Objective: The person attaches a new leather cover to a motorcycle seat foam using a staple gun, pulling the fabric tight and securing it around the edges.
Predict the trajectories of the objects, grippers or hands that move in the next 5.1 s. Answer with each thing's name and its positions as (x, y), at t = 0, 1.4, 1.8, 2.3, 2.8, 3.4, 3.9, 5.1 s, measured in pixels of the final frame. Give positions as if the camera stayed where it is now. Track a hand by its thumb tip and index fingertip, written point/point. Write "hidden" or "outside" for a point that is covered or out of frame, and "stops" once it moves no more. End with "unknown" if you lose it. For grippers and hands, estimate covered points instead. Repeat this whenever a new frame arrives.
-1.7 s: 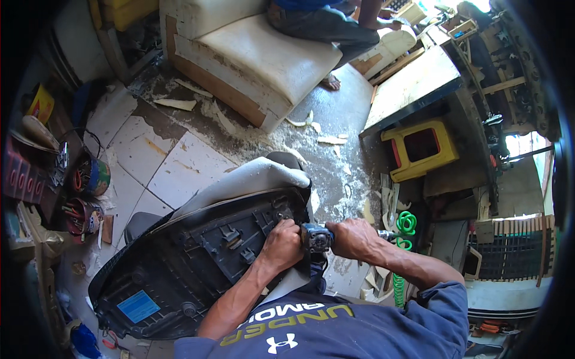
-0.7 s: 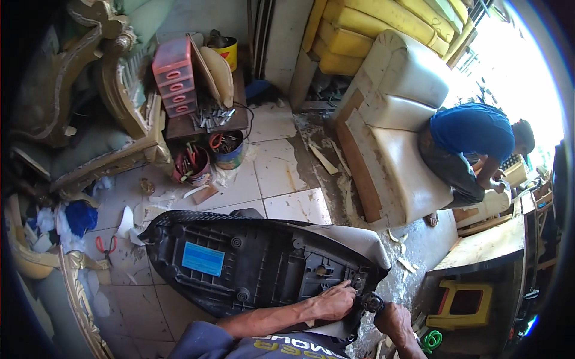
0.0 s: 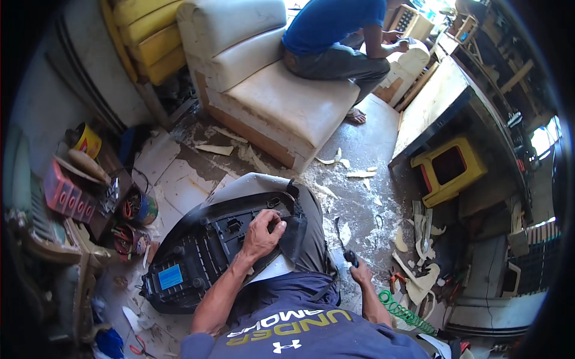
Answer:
motorcycle seat with black cover: (223, 244) (213, 226) (214, 225) (209, 225) (215, 226) (233, 218) (219, 224) (221, 222)
blue pneumatic staple gun: (351, 259) hidden hidden hidden hidden (351, 287) stops
left hand: (284, 224)/(279, 222) (293, 217)/(294, 213) (301, 216)/(301, 211) (302, 211)/(302, 206) (292, 220)/(292, 214) (275, 222)/(275, 215) stops
right hand: (355, 267)/(358, 260) (300, 214)/(298, 217) (322, 214)/(329, 197) (293, 210)/(298, 205) (296, 218)/(298, 219) (284, 220)/(287, 218) (281, 217)/(281, 220) (295, 228)/(302, 227)

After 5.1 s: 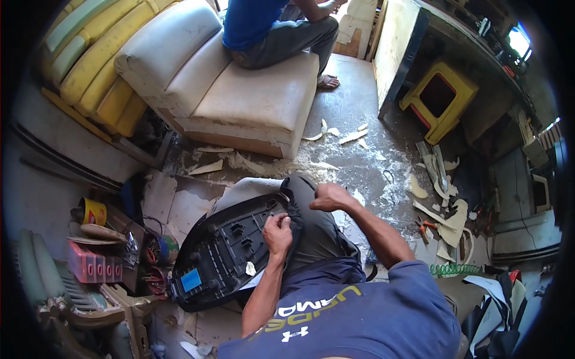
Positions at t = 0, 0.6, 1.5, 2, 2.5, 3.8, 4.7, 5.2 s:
motorcycle seat with black cover: (234, 247) (234, 246) (289, 227) (296, 227) (299, 229) (285, 232) (296, 218) (287, 234)
blue pneumatic staple gun: (384, 256) (384, 256) (384, 256) (382, 257) (382, 258) (422, 172) (386, 179) (399, 217)
left hand: (287, 223)/(285, 219) (289, 223)/(285, 226) (337, 233)/(336, 232) (335, 231)/(332, 235) (343, 237)/(335, 243) (343, 240)/(332, 245) (371, 204)/(363, 204) (366, 253)/(355, 255)
right hand: (307, 224)/(314, 219) (309, 215)/(302, 214) (342, 203)/(328, 201) (377, 265)/(378, 249) (377, 265)/(378, 254) (426, 181)/(430, 169) (369, 184)/(373, 183) (384, 225)/(390, 219)

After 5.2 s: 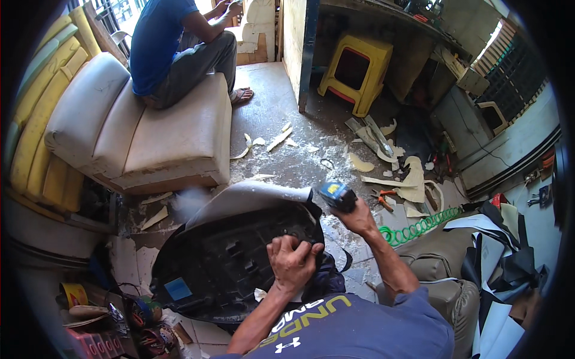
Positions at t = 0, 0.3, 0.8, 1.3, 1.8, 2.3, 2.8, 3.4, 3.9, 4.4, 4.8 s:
motorcycle seat with black cover: (234, 256) (220, 266) (205, 279) (212, 314) (200, 321) (202, 320) (205, 321) (200, 329) stops
blue pneumatic staple gun: (340, 198) (357, 230) (337, 211) (310, 225) (298, 249) (296, 259) (282, 264) (270, 269) (285, 275) (271, 254) (266, 260)
left hand: (319, 246)/(308, 252) (300, 250)/(293, 258) (282, 237)/(277, 243) (279, 252)/(277, 258) (263, 268)/(261, 273) (267, 273)/(263, 279) (269, 277)/(263, 277) (255, 287)/(255, 285) (260, 257)/(256, 262) (259, 265)/(256, 266) (257, 267)/(257, 268)
right hand: (330, 211)/(336, 203) (353, 245)/(356, 233) (333, 223)/(337, 215) (313, 239)/(309, 228) (310, 257)/(298, 241) (309, 264)/(294, 250) (294, 267)/(285, 256) (280, 275)/(277, 263) (298, 279)/(286, 263) (293, 253)/(274, 243) (285, 257)/(271, 248)

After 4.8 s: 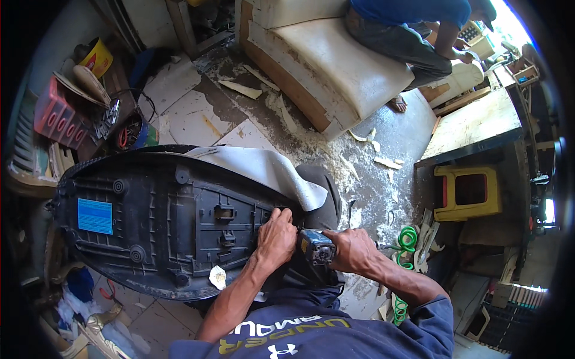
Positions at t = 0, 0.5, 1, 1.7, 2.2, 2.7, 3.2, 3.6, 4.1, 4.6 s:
motorcycle seat with black cover: (178, 220) (177, 219) (174, 219) (180, 220) (171, 220) (180, 232) (379, 80) (178, 103) (267, 224) (271, 222)
blue pneumatic staple gun: (319, 247) (315, 245) (319, 240) (337, 245) (365, 231) (347, 255) hidden hidden hidden (383, 263)
left hand: (291, 235)/(290, 235) (283, 224)/(286, 219) (276, 225)/(281, 204) (277, 227)/(285, 206) (279, 238)/(280, 229) (260, 290)/(264, 275) unknown
right hand: (328, 258)/(325, 238) (324, 254)/(322, 239) (324, 253)/(325, 239) (336, 257)/(333, 232) (362, 237)/(367, 229) (344, 235)/(348, 232) (339, 130)/(308, 118) (355, 100)/(328, 108) (258, 180)/(264, 170) (390, 190)/(390, 186)

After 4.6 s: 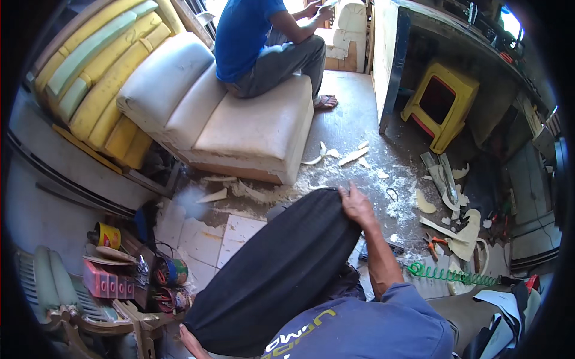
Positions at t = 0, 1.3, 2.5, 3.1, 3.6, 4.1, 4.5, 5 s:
motorcycle seat with black cover: (274, 274) (321, 257) (289, 273) (261, 259) (247, 255) (249, 254) stops
left hand: (184, 326)/(186, 325) (346, 194)/(331, 208) (273, 213)/(285, 230) (234, 214)/(243, 220) (223, 212)/(232, 217) (225, 212)/(232, 218) (225, 214)/(232, 220) (229, 215)/(235, 221)
right hand: (341, 188)/(348, 182) (355, 201)/(359, 207) (368, 202)/(349, 202) (334, 219)/(303, 221) (309, 219)/(285, 212) (303, 226)/(286, 213) (299, 226)/(284, 215) (308, 224)/(289, 221)

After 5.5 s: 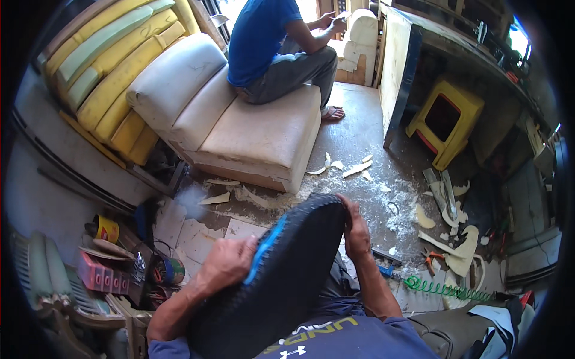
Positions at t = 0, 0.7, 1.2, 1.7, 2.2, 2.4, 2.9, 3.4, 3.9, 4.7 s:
motorcycle seat with black cover: (274, 283) (274, 290) (275, 286) (277, 286) (280, 288) (288, 287) (288, 284) (282, 281) (283, 281) (265, 291)
blue pneumatic staple gun: (387, 266) (387, 266) (387, 266) (387, 266) (387, 266) (387, 266) (387, 266) (387, 266) (387, 266) (374, 249)
left hand: (251, 236)/(244, 249) (307, 220)/(307, 213) (297, 221)/(300, 216) (279, 206)/(278, 211) (306, 202)/(311, 212) (324, 215)/(329, 210) (332, 215)/(324, 220) (339, 258)/(337, 238) (335, 260)/(336, 258) (335, 265)/(333, 265)
right hand: (355, 203)/(335, 200) (348, 199)/(335, 205) (350, 199)/(337, 205) (351, 198)/(337, 204) (356, 202)/(344, 208) (360, 203)/(343, 213) (348, 206)/(331, 210) (358, 226)/(328, 218) (352, 234)/(314, 225) (372, 262)/(374, 251)

